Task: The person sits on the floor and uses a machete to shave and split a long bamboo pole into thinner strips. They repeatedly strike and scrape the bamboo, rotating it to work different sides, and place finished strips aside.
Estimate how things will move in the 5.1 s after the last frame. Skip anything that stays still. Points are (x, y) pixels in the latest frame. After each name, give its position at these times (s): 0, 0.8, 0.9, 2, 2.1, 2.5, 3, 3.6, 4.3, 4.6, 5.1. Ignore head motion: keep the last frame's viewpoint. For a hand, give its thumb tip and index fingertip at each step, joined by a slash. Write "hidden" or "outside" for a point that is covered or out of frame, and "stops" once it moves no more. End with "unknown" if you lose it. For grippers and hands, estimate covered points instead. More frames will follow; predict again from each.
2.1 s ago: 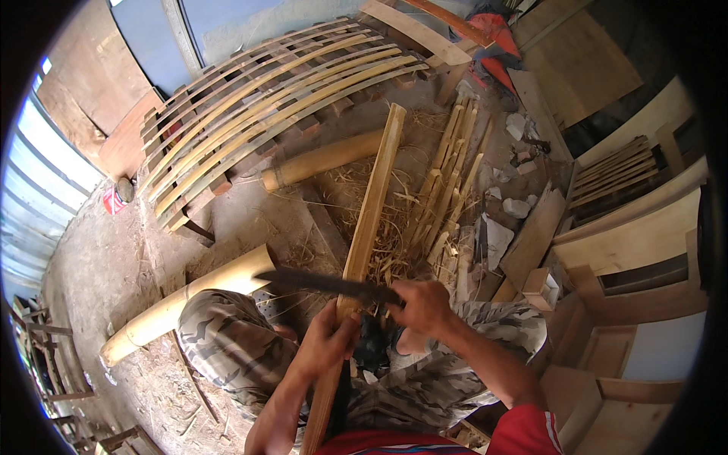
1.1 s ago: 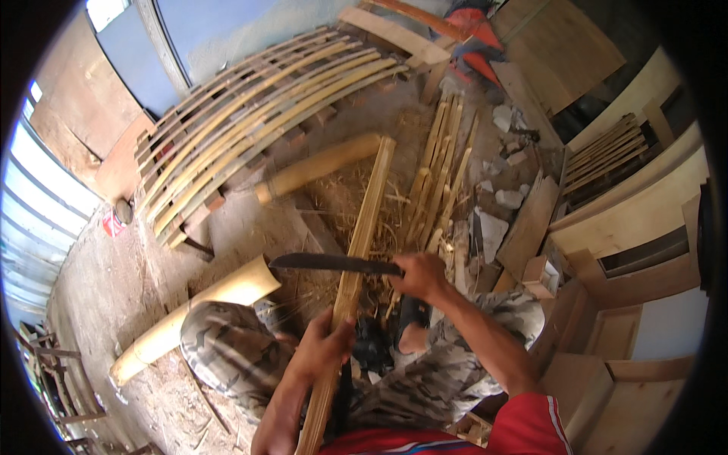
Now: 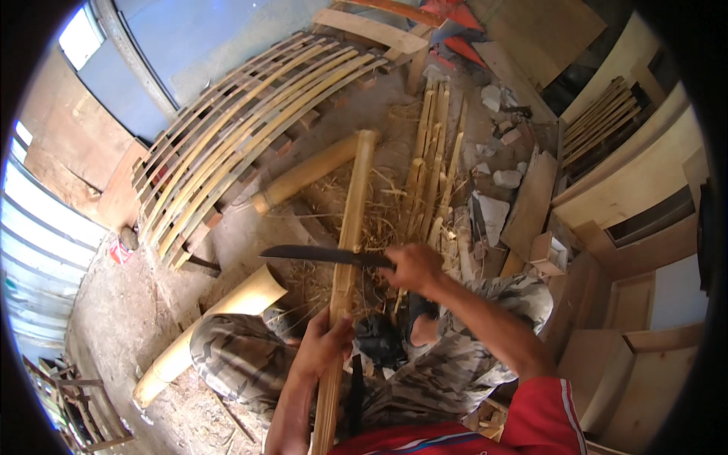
machete with dark blade: (339, 256) (352, 248) (338, 303) (464, 191) (445, 174) (338, 318) (352, 258) (374, 213) (350, 275) (397, 148) (312, 275)
long split bamboo strip: (344, 279) (347, 283) (346, 278) (342, 263) (344, 255) (357, 256) (360, 255) (368, 262) (353, 261) (343, 266) (316, 249)
left hand: (350, 321)/(353, 318) (350, 324)/(353, 320) (348, 328)/(350, 325) (327, 313)/(344, 330) (327, 311)/(345, 328) (338, 306)/(355, 327) (341, 313)/(355, 333) (340, 321)/(351, 336) (327, 328)/(337, 346) (327, 325)/(336, 336) (316, 291)/(324, 289)
right hand: (381, 286)/(392, 278) (391, 271)/(402, 266) (385, 285)/(396, 279) (459, 217)/(470, 220) (455, 234)/(464, 233) (383, 340)/(406, 314) (384, 287)/(423, 276) (406, 249)/(440, 244) (391, 255)/(420, 237) (423, 176)/(447, 196) (363, 279)/(388, 257)

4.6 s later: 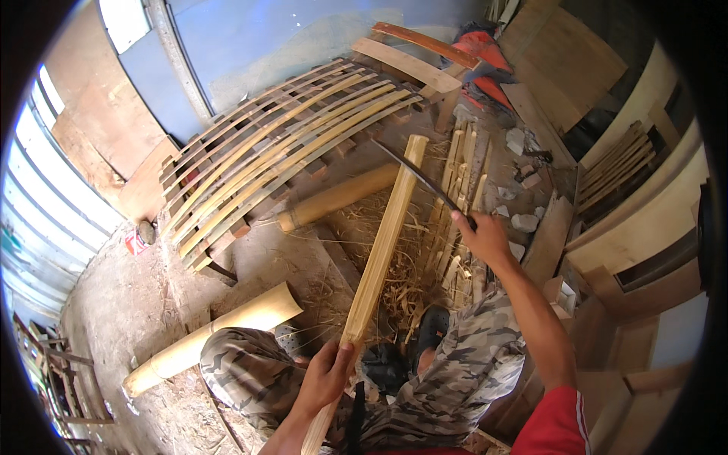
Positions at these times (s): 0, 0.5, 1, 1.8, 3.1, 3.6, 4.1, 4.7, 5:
machete with dark blade: (430, 185) (340, 295) (333, 292) (331, 279) (341, 280) (339, 303) (338, 328) (332, 309) (332, 291)
long split bamboo strip: (369, 290) (347, 271) (351, 270) (339, 269) (350, 274) (338, 276) (338, 267) (345, 267) (344, 264)
left hand: (347, 344)/(352, 356) (343, 310)/(349, 309) (349, 308)/(351, 308) (340, 312)/(344, 313) (345, 338)/(345, 336) (319, 327)/(333, 341) (326, 310)/(345, 324) stops
right hand: (452, 214)/(470, 234) (388, 304)/(413, 286) (376, 304)/(403, 290) (374, 274)/(399, 261) (391, 276)/(416, 268) (444, 208)/(441, 235) (384, 330)/(412, 307) (380, 314)/(408, 296) (381, 299)/(409, 285)

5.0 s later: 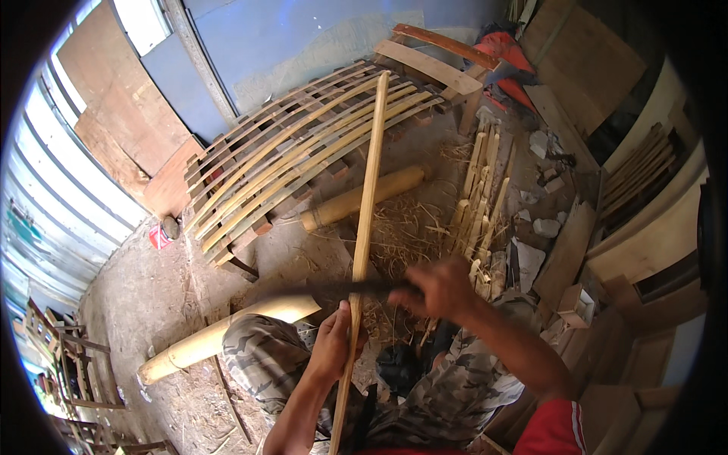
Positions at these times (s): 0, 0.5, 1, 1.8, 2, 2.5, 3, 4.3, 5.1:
machete with dark blade: (347, 288) (387, 192) (426, 180) (456, 191) (456, 196) (422, 191) (399, 256) (334, 288) (373, 267)
long split bamboo strip: (361, 262) (354, 268) (281, 193) (276, 94) (273, 124) (267, 213) (277, 284) (304, 312) (281, 305)
left hand: (341, 302)/(358, 322) (349, 300)/(355, 308) (321, 95)/(309, 95) (296, 97)/(296, 101) (300, 126)/(301, 122) (209, 200)/(218, 181) (217, 304)/(245, 291) (265, 341)/(279, 338) (233, 327)/(249, 315)
right hand: (394, 298)/(423, 285) (422, 232)/(435, 248) (440, 222)/(440, 244) (458, 226)/(461, 244) (455, 226)/(459, 246) (437, 237)/(444, 247) (413, 283)/(423, 288) (371, 319)/(385, 324) (388, 312)/(389, 314)

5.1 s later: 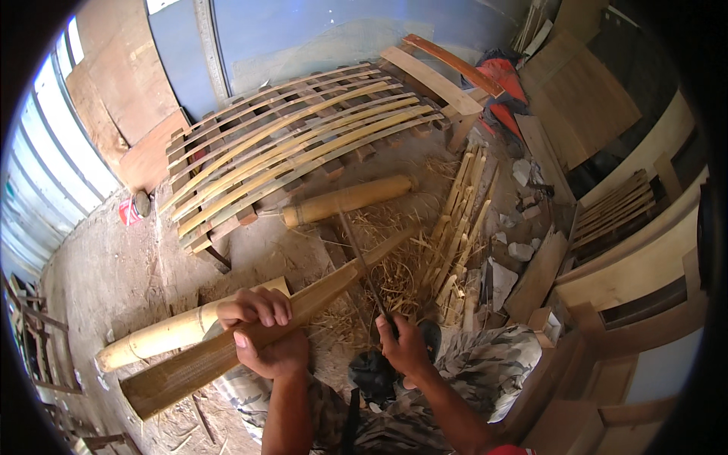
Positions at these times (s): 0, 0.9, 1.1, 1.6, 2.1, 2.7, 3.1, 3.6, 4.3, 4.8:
machete with dark blade: (366, 274) (380, 265) (362, 275) (309, 301) (327, 285) (338, 286) (322, 305) (352, 269) (349, 280) (313, 304)
long split bamboo strip: (293, 312) (295, 317) (297, 313) (306, 308) (304, 311) (310, 313) (326, 310) (328, 305) (292, 309) (300, 307)
left hand: (239, 336)/(252, 320) (250, 332)/(265, 322) (249, 327)/(262, 318) (243, 331)/(256, 320) (243, 337)/(254, 328) (254, 340)/(264, 333) (267, 346)/(272, 340) (278, 339)/(283, 330) (235, 348)/(252, 327) (249, 348)/(266, 338)
right hand: (380, 321)/(378, 322) (380, 328)/(384, 327) (376, 326)/(381, 330) (354, 335)/(365, 336) (351, 336)/(361, 333) (359, 333)/(371, 334) (366, 330)/(375, 333) (372, 317)/(381, 323) (361, 336)/(374, 331) (361, 336)/(371, 333)

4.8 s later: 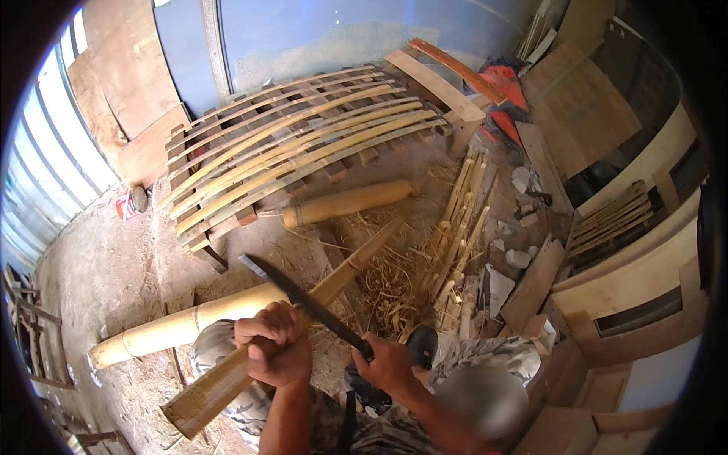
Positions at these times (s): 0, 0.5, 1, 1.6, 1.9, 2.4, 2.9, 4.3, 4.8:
machete with dark blade: (313, 307) (347, 266) (308, 294) (340, 270) (345, 276) (304, 301) (357, 276) (320, 277) (355, 267)
long split bamboo strip: (305, 313) (311, 310) (307, 305) (303, 308) (301, 313) (300, 308) (314, 302) (315, 303) (322, 304)
left hand: (253, 354)/(270, 344) (257, 347)/(271, 339) (249, 349)/(263, 339) (237, 353)/(253, 347) (232, 363)/(248, 352) (242, 352)/(259, 343) (239, 353)/(254, 345) (252, 351)/(266, 342) (261, 355)/(273, 346)
right hand: (361, 341)/(370, 338) (363, 322)/(373, 321) (350, 338)/(358, 333) (360, 319)/(371, 319) (350, 335)/(358, 334) (351, 337)/(359, 331) (365, 317)/(375, 317) (348, 317)/(355, 312) (361, 309)/(367, 310)

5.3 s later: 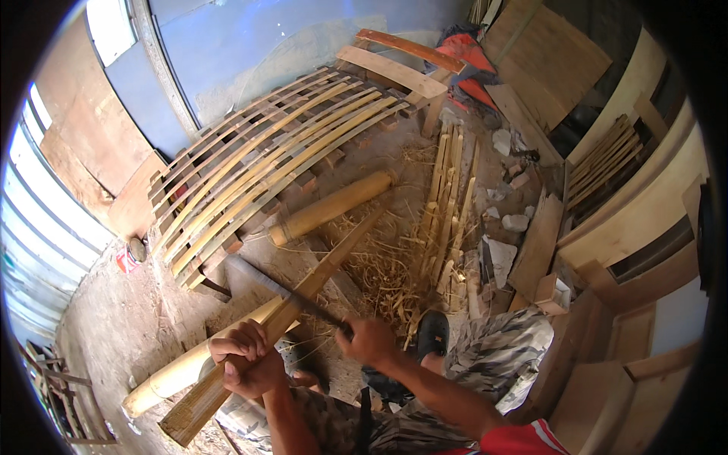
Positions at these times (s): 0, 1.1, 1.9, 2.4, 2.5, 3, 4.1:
machete with dark blade: (296, 298) (327, 269) (319, 295) (360, 250) (361, 250) (342, 264) (381, 244)
long split bamboo strip: (284, 315) (302, 324) (296, 315) (298, 316) (296, 319) (282, 318) (290, 297)
left hand: (230, 368)/(244, 357) (257, 386)/(272, 373) (249, 380)/(264, 367) (254, 372)/(267, 355) (257, 369)/(268, 350) (227, 368)/(238, 351) (202, 364)/(215, 351)
right hand: (338, 333)/(347, 324) (351, 316)/(359, 312) (357, 318)/(365, 316) (383, 290)/(392, 295) (387, 289)/(397, 292) (376, 292)/(383, 286) (387, 278)/(393, 285)

